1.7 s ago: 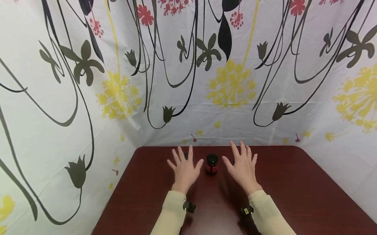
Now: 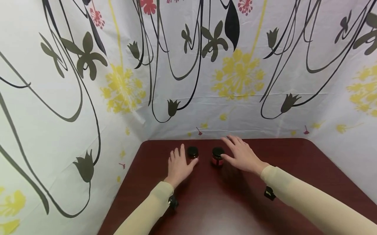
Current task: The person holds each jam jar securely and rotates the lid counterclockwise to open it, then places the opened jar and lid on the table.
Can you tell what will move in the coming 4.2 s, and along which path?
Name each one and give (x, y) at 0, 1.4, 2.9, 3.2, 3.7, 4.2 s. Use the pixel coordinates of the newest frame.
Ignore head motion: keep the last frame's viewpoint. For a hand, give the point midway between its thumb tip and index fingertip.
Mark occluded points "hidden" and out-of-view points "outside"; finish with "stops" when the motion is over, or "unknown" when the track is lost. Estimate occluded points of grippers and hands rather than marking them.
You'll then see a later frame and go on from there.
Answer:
left hand: (193, 152) (194, 152) (200, 157) stops

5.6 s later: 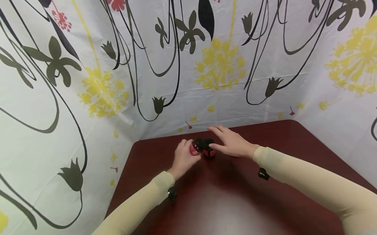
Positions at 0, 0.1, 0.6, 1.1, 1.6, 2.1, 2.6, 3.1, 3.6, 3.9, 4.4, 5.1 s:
small glass jam jar with pink-red label: (195, 149) (196, 148) (200, 148) (202, 149) (204, 149) (204, 149) (206, 147) (206, 147) (207, 148) (208, 148) (208, 147) (206, 146)
black jar lid with white underside: (199, 144) (200, 144) (205, 144) (207, 144) (209, 145) (208, 144) (210, 142) (211, 142) (212, 143) (213, 143) stops
left hand: (201, 149) (203, 149) (207, 150) (209, 151) (211, 151) (211, 151) (214, 150) (212, 149) (214, 152) (216, 153) (216, 151) (214, 150)

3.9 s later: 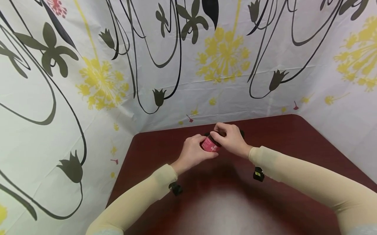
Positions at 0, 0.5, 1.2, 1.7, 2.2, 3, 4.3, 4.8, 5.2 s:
small glass jam jar with pink-red label: (210, 144) (210, 142) (208, 141) (202, 142) (201, 144) (202, 145) stops
left hand: (217, 148) (218, 147) (215, 145) (208, 144) (207, 146) (210, 147) (211, 150) (209, 150) (208, 150)
right hand: (217, 134) (218, 132) (216, 132) (211, 135) (210, 137) (212, 140) (212, 139) (210, 140) (209, 140)

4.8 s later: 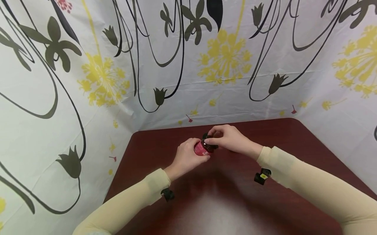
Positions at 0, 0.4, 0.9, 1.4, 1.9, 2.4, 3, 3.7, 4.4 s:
small glass jam jar with pink-red label: (203, 148) (201, 148) (201, 148) (201, 146) (197, 144) (194, 143) (190, 141) (182, 140) (180, 140)
black jar lid with white underside: (210, 142) (209, 141) (209, 140) (210, 140) (213, 140) (216, 141) (222, 143) (223, 146) (227, 146)
left hand: (209, 150) (208, 150) (208, 150) (207, 149) (204, 147) (201, 146) (197, 144) (189, 142) (187, 142)
right hand: (211, 140) (209, 140) (210, 139) (212, 136) (216, 135) (218, 137) (225, 139) (229, 143) (234, 145)

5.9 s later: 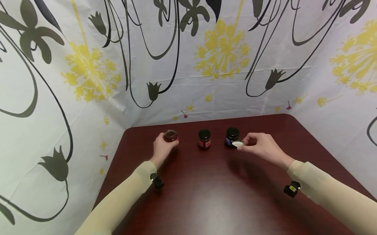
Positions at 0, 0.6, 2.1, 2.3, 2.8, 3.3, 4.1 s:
black jar lid with white underside: (238, 144) (245, 146) (265, 150) (267, 151) (272, 154) stops
right hand: (246, 147) (253, 150) (273, 154) (274, 154) (277, 155) stops

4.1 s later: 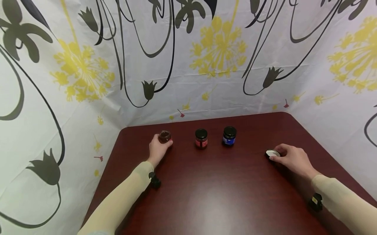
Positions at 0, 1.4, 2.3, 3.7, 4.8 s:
left hand: (171, 139) (171, 139) (164, 138) (170, 145) (191, 142)
right hand: (276, 155) (276, 157) (275, 152) (270, 143) (265, 138)

